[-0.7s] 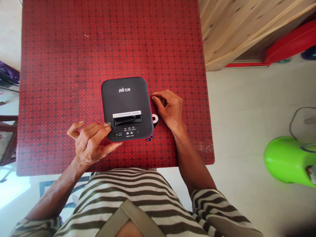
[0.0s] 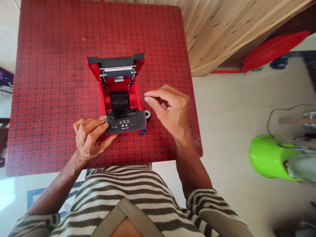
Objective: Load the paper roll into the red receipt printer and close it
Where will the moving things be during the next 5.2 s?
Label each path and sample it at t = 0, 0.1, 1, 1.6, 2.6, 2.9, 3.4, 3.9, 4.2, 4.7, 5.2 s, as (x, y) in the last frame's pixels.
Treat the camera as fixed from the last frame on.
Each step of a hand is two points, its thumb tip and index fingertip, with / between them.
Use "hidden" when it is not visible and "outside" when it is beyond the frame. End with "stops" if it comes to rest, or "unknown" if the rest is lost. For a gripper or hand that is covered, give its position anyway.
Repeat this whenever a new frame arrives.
black paper roll with white end: (119, 103) (119, 103) (117, 103) (162, 57) (144, 84) stops
dark blue paper roll with white end: (147, 115) (147, 115) (147, 115) (147, 115) (147, 114) (165, 111) (152, 121) (118, 103) (118, 101) (117, 104) (117, 103)
left hand: (114, 134)/(107, 127) (114, 134)/(106, 128) (120, 134)/(103, 113) (119, 132)/(105, 112) (120, 133)/(106, 107) (118, 135)/(105, 107) (119, 134)/(104, 107) (112, 126)/(110, 120) (115, 124)/(110, 124) (100, 124)/(102, 120) (93, 123)/(94, 119)
right hand: (145, 97)/(141, 98) (130, 101)/(126, 103) (117, 95)/(113, 97) (152, 72)/(156, 63) (147, 120)/(142, 114) (160, 121)/(155, 111) (150, 139)/(138, 127) (121, 111)/(120, 106) (122, 103)/(118, 99) (115, 98)/(115, 103) (118, 113)/(120, 120)

